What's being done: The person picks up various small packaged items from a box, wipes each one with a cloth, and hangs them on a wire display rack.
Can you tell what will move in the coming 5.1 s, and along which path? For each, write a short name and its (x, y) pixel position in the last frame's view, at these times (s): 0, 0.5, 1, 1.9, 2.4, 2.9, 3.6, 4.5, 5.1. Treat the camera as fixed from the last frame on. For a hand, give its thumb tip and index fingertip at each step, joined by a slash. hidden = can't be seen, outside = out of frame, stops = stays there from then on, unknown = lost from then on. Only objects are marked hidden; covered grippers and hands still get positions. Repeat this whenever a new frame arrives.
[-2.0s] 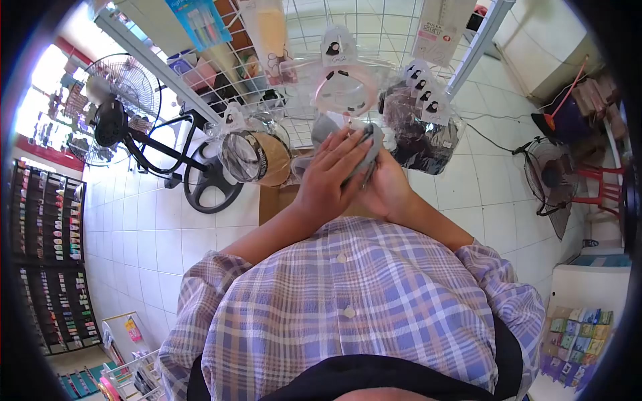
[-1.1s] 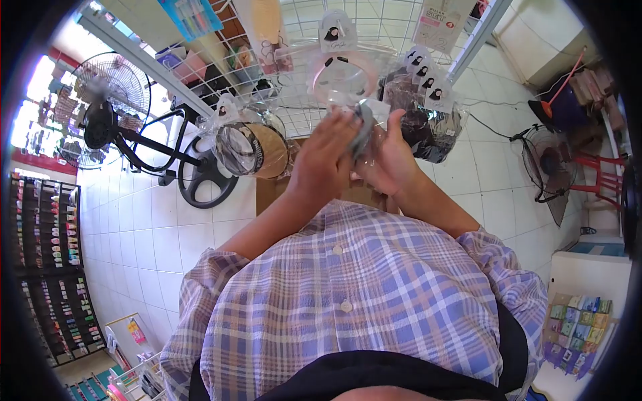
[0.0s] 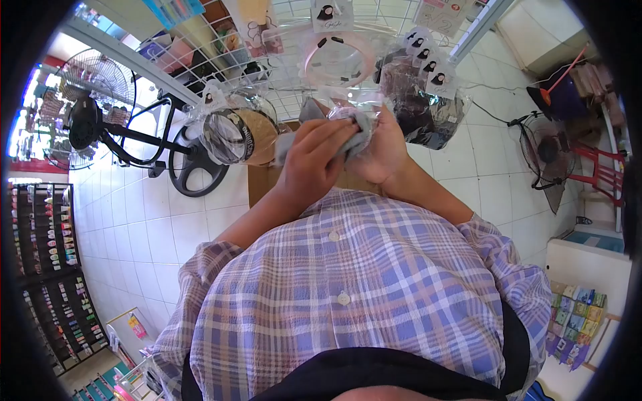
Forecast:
pink round item in clear packet: (351, 122) (348, 141) (353, 137) (365, 152) (356, 143) (297, 119) (330, 149) (474, 27) (249, 45)
grey cloth: (323, 135) (307, 121) (325, 152) (267, 195) (261, 199) stops
left hand: (340, 146)/(349, 124) (323, 122)/(324, 100) (343, 168)/(358, 153) (247, 193)/(249, 188) (241, 182)/(233, 188) (272, 104)/(286, 102) (311, 146)/(314, 148) outside (168, 34)/(182, 34)
right hand: (371, 95)/(329, 95) (360, 110)/(325, 105) (380, 107)/(333, 108) (363, 112)/(329, 120) (371, 97)/(321, 108) (307, 102)/(306, 65) (354, 151)/(355, 152) (519, 9)/(514, 3) (221, 18)/(232, 12)

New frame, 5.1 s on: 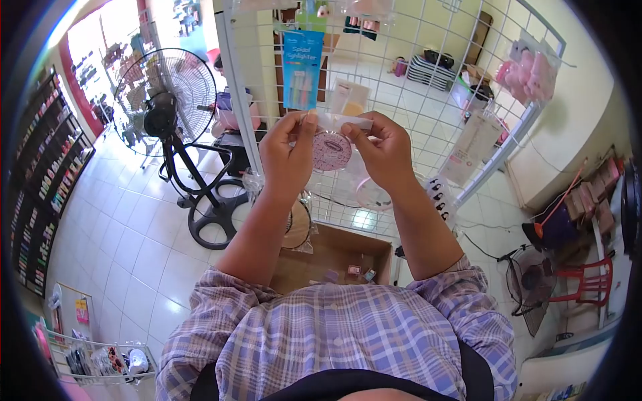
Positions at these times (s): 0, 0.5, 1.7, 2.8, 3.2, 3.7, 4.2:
pink round item in clear packet: (329, 148) (339, 140) (349, 112) (350, 108) (345, 108) (345, 108) hidden
left hand: (312, 116)/(315, 120) (324, 110)/(326, 113) (344, 89)/(339, 90) (340, 104)/(332, 103) (319, 162)/(316, 170) (292, 304)/(291, 296) (286, 310)/(289, 305)
right hand: (345, 129)/(348, 127) (360, 120)/(359, 119) (371, 101)/(377, 102) (366, 113)/(380, 104) (344, 218)/(353, 199) (381, 302)/(381, 297) (384, 323)/(383, 320)

